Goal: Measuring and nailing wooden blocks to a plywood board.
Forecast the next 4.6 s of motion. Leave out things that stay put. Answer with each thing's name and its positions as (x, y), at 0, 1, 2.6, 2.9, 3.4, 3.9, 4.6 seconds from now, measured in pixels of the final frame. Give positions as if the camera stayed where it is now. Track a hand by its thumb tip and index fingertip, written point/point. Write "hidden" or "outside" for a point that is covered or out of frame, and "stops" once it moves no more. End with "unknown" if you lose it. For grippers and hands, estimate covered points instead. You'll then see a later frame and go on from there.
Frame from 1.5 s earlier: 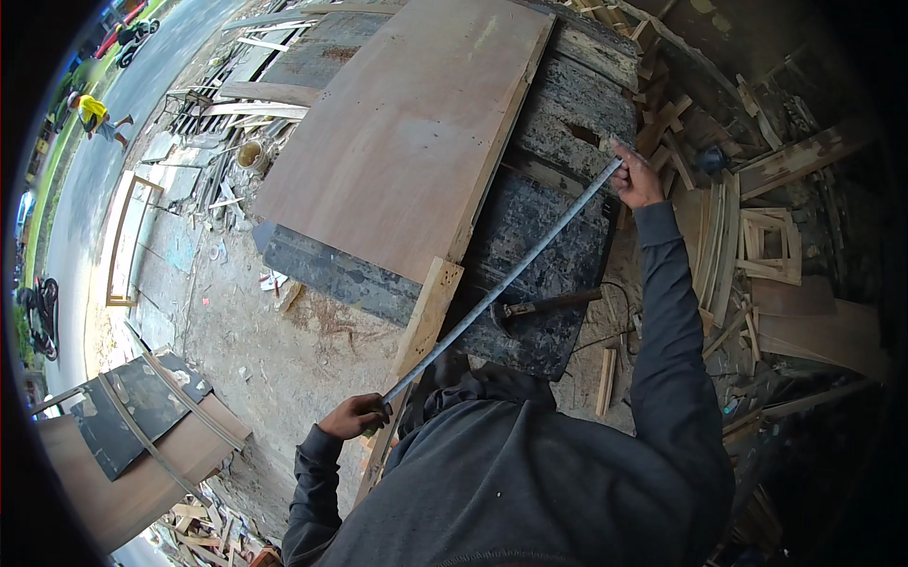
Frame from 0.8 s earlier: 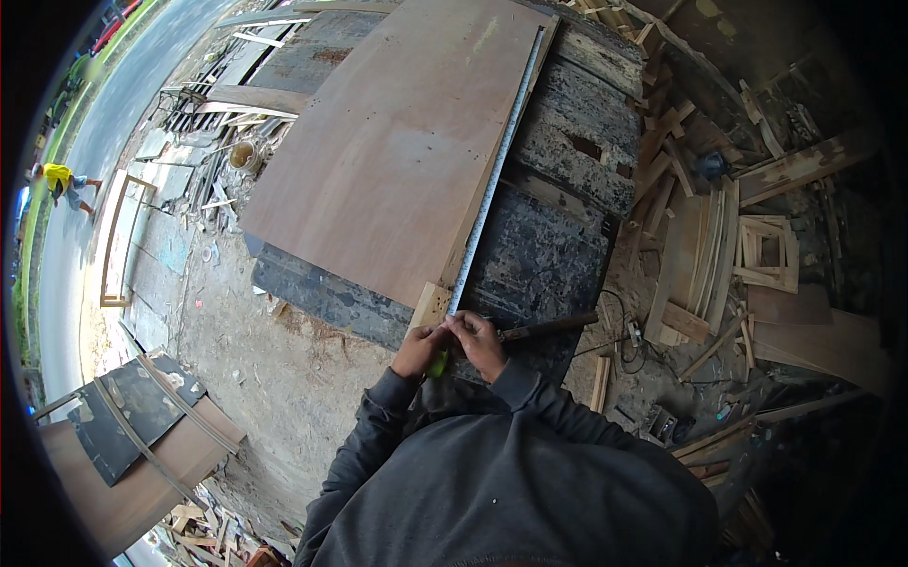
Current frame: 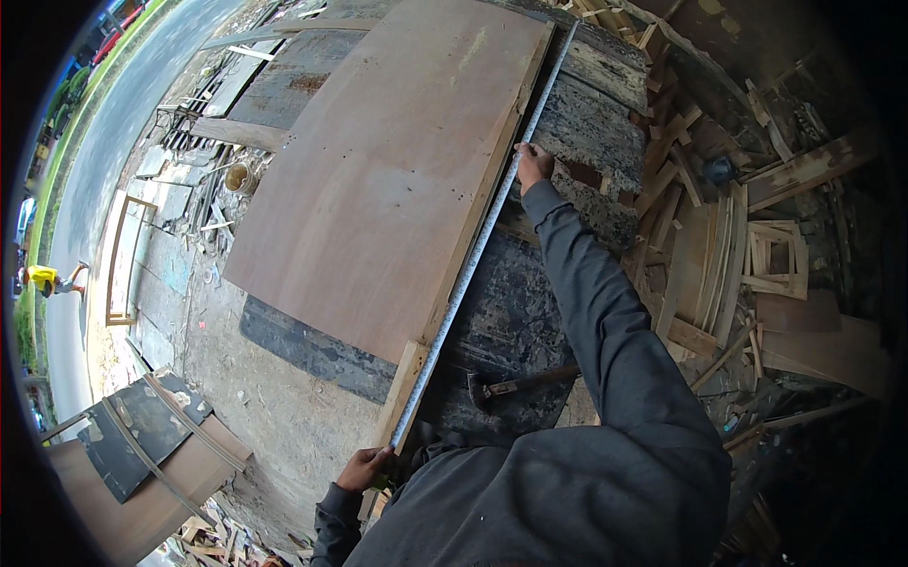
green tape measure: (383, 468) (376, 473) (382, 468) (389, 473) (385, 474) (367, 520) (362, 518)
left hand: (388, 447)/(397, 462) (377, 455)/(390, 472) (386, 443)/(397, 457) (391, 444)/(403, 460) (387, 444)/(399, 460) (368, 496)/(380, 504) (364, 497)/(374, 508)
right hand: (523, 142)/(516, 147) (505, 135)/(501, 142) (436, 357)/(436, 344) (432, 372)/(431, 361) (425, 343)/(433, 358) (427, 331)/(437, 346) (431, 355)/(430, 347)

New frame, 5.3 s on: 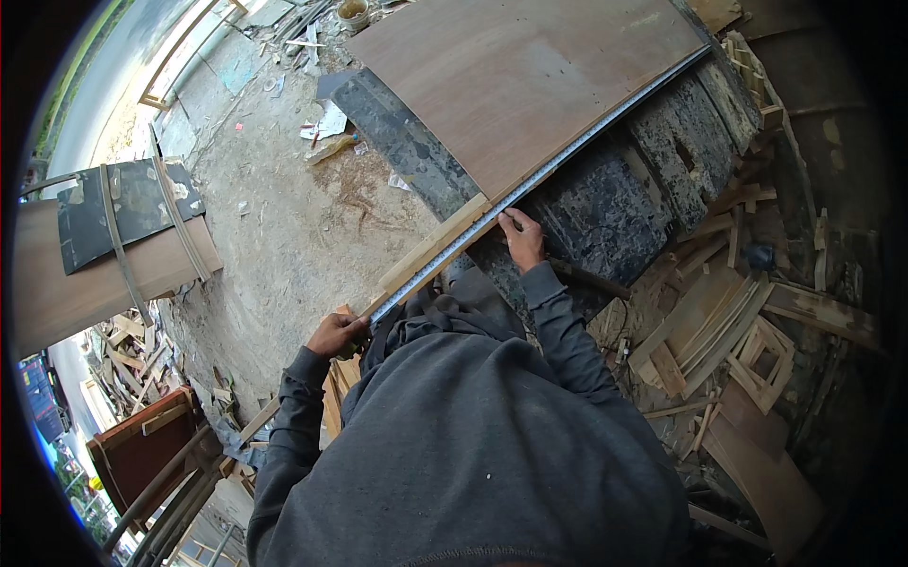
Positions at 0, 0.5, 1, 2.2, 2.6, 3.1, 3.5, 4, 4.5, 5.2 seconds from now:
long wooden strip with block: (436, 245) (436, 245) (427, 253) (411, 266) stops
right hand: (501, 216)/(502, 211) (493, 222)/(495, 218) (492, 224)/(494, 218) (473, 240)/(474, 233) stops

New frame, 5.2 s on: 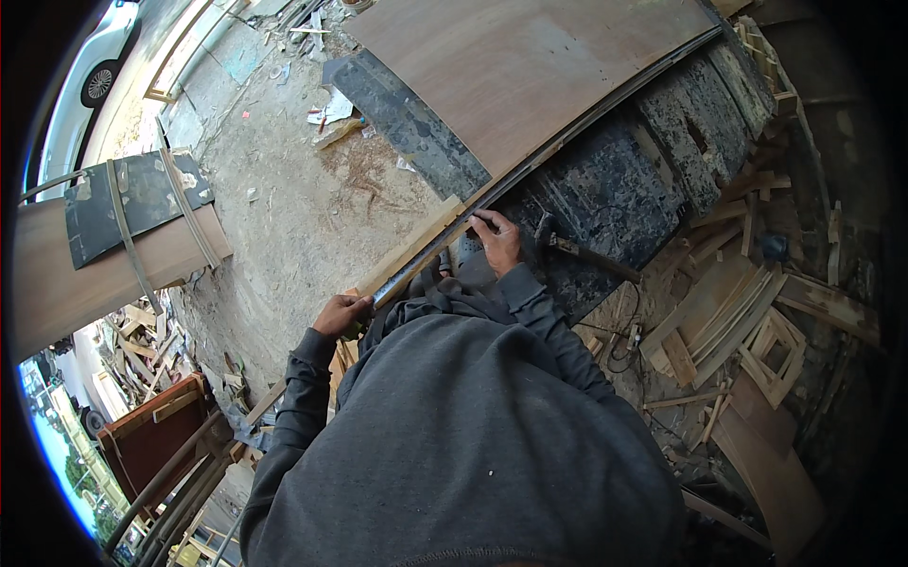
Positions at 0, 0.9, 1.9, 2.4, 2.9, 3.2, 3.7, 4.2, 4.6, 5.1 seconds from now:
right hand: (472, 220)/(474, 212) (473, 220)/(475, 212) (473, 219)/(475, 212) (473, 219)/(475, 213) (473, 221)/(476, 216) (476, 223)/(477, 216) (464, 230)/(463, 233) (461, 230)/(465, 232) (462, 229)/(469, 225) (460, 231)/(470, 220)

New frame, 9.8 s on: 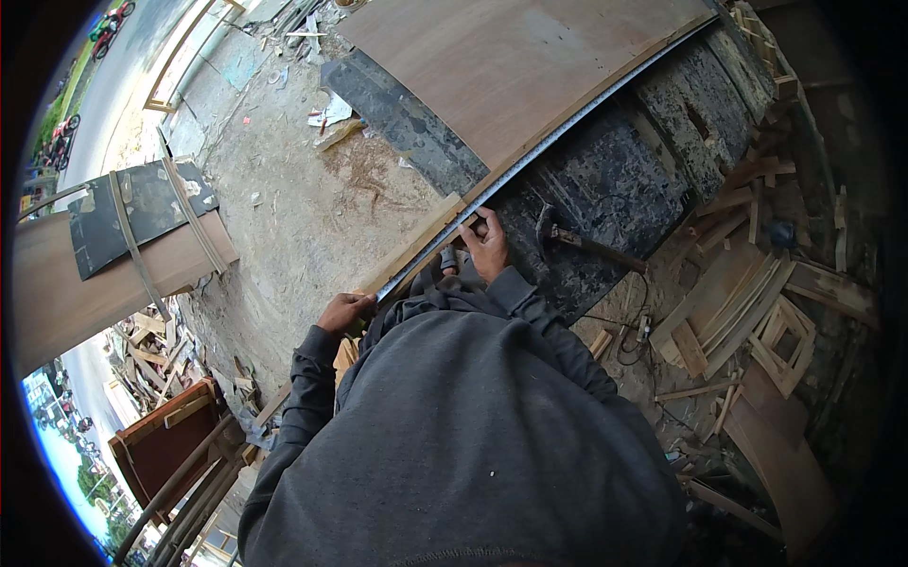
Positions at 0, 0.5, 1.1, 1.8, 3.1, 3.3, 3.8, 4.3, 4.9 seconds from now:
green tape measure: (357, 319) (358, 320) (358, 318) (359, 318) (361, 318) (364, 322) (541, 259) (600, 247) (604, 237)

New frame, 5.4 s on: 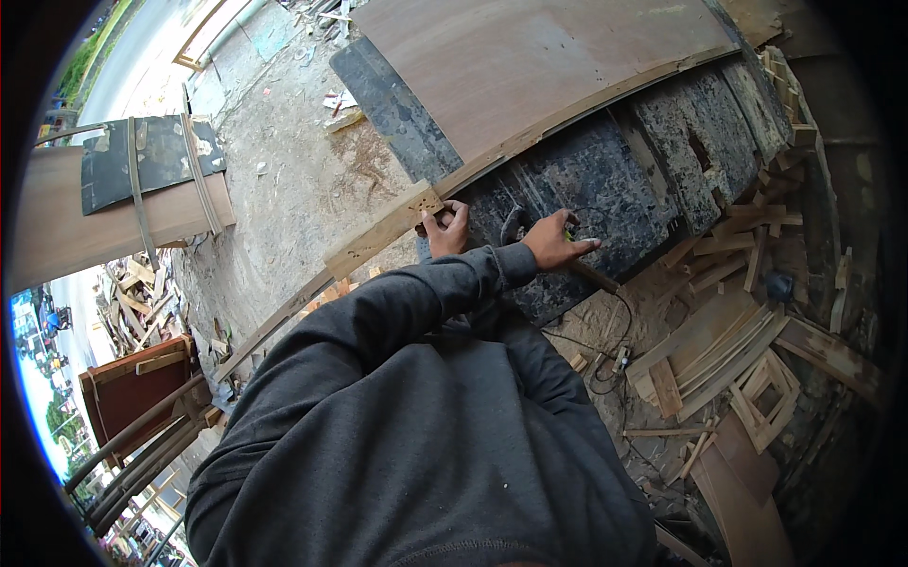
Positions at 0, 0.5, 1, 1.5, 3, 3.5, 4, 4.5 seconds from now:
green tape measure: (569, 237) (598, 228) stops
claw hammer: (579, 269) (579, 269) (579, 269) (579, 269) (443, 248) (457, 261) (453, 223) (440, 247)
long wooden strip with block: (383, 230) (406, 229) (383, 233) (387, 231) (390, 238) (394, 236) (391, 236) (387, 238)
left hand: (597, 247)/(572, 221) (458, 163)/(466, 152) (407, 225)/(403, 215) (410, 230)/(408, 225) (419, 233)/(413, 225) (419, 234)/(413, 225) (418, 234)/(414, 227) (345, 222)/(367, 247)
right hand: (425, 213)/(443, 205) (425, 214)/(443, 205) (427, 214)/(445, 206) (429, 215)/(446, 206) (436, 270)/(443, 256) (432, 261)/(445, 247) (449, 247)/(466, 241) (442, 274)/(451, 264)

